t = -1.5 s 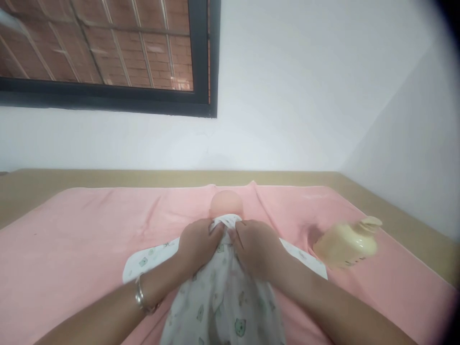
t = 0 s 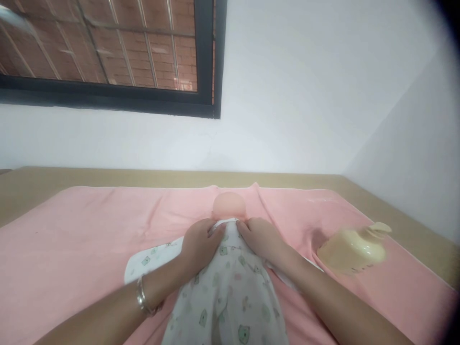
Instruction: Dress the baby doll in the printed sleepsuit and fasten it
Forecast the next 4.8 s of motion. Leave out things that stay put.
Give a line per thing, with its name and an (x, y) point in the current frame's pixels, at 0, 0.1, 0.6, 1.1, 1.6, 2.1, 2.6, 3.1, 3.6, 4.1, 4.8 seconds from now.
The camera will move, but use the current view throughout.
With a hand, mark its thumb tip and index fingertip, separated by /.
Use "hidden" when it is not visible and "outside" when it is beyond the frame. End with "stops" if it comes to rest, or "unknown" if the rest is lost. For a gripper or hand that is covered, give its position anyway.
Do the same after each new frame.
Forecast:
right hand: (241, 221)/(248, 241) (241, 221)/(248, 241) (242, 221)/(248, 242) (242, 219)/(249, 241) (239, 225)/(244, 245) (237, 226)/(242, 246) (238, 221)/(243, 245) (237, 223)/(243, 241) (234, 224)/(241, 245) (227, 234)/(240, 246) (228, 230)/(238, 247)

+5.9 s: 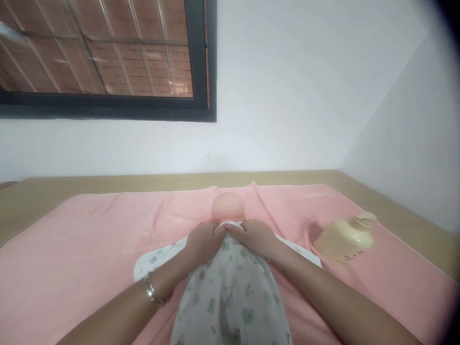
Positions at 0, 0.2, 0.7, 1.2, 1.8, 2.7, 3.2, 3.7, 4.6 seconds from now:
right hand: (228, 224)/(240, 241) (228, 226)/(236, 238) (232, 230)/(227, 230) (231, 228)/(240, 237) (234, 228)/(246, 238) stops

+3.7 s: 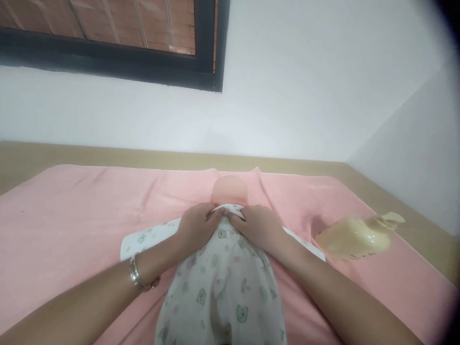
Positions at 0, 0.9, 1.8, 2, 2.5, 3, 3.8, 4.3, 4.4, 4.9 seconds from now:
white printed baby sleepsuit: (224, 272) (224, 272) (224, 272) (225, 271) (225, 271) (224, 272) (223, 276) (220, 277) (215, 277) (207, 281)
left hand: (222, 208)/(213, 224) (222, 208)/(212, 222) (222, 208)/(212, 224) (221, 207)/(211, 223) (221, 207)/(211, 223) (221, 208)/(211, 223) (221, 209)/(215, 223) (218, 209)/(214, 224) (214, 209)/(214, 223) (202, 206)/(205, 214)
right hand: (231, 212)/(244, 231) (233, 212)/(247, 230) (235, 209)/(244, 228) (235, 208)/(244, 227) (235, 209)/(244, 227) (236, 208)/(243, 226) (236, 210)/(245, 229) (236, 224)/(235, 213) (221, 251)/(216, 216) (209, 266)/(201, 226)

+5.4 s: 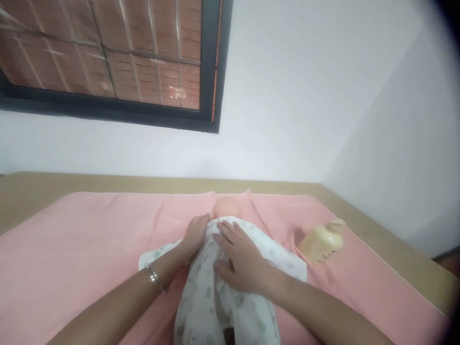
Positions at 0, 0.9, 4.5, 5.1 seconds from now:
white printed baby sleepsuit: (224, 278) (266, 269) (266, 269) (225, 268)
left hand: (210, 214)/(213, 228) (295, 196)/(308, 212) (227, 281)/(246, 275) (208, 238)/(213, 225)
right hand: (221, 262)/(215, 231) (351, 193)/(340, 183) (257, 248)/(234, 253) (230, 257)/(225, 229)

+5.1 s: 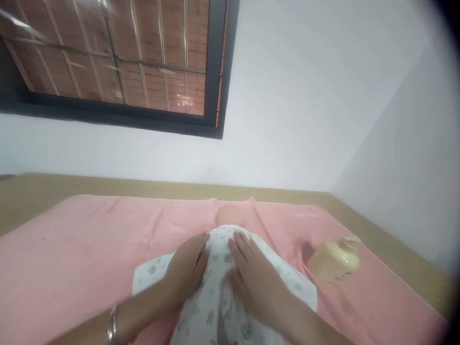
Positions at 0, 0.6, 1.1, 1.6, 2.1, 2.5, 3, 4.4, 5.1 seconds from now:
white printed baby sleepsuit: (224, 287) (221, 291) (219, 287) (221, 283) (229, 282) (230, 282) (230, 288) (233, 286) (232, 292)
left hand: (206, 250)/(212, 236) (206, 253)/(210, 237) (206, 254)/(211, 238) (204, 252)/(209, 239) (223, 229)/(220, 231) (225, 231)/(221, 244) (228, 235)/(223, 248) (230, 236)/(226, 249) (230, 236)/(227, 247)
right hand: (230, 275)/(225, 242) (229, 285)/(225, 247) (222, 293)/(208, 265) (223, 274)/(219, 245) (239, 232)/(243, 242) (239, 236)/(244, 251) stops

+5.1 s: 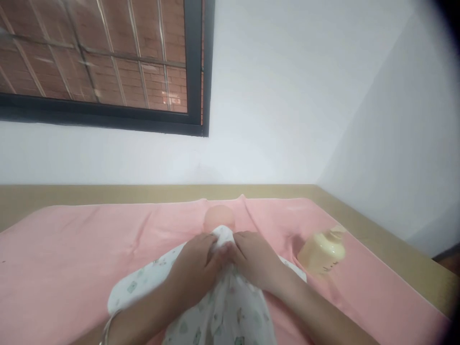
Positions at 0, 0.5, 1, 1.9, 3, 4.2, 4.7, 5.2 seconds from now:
white printed baby sleepsuit: (220, 298) (218, 291) (219, 296) (218, 296) (219, 300) (221, 309) (208, 310) (210, 308)
left hand: (218, 237)/(216, 248) (215, 235)/(215, 248) (220, 238)/(216, 247) (223, 237)/(217, 252) (220, 237)/(213, 247) (220, 244)/(212, 254) (220, 247)/(210, 266) (220, 245)/(212, 263)
right hand: (229, 236)/(234, 249) (228, 235)/(232, 248) (227, 234)/(234, 247) (228, 233)/(232, 248) (229, 234)/(234, 248) (226, 246)/(230, 259) unknown

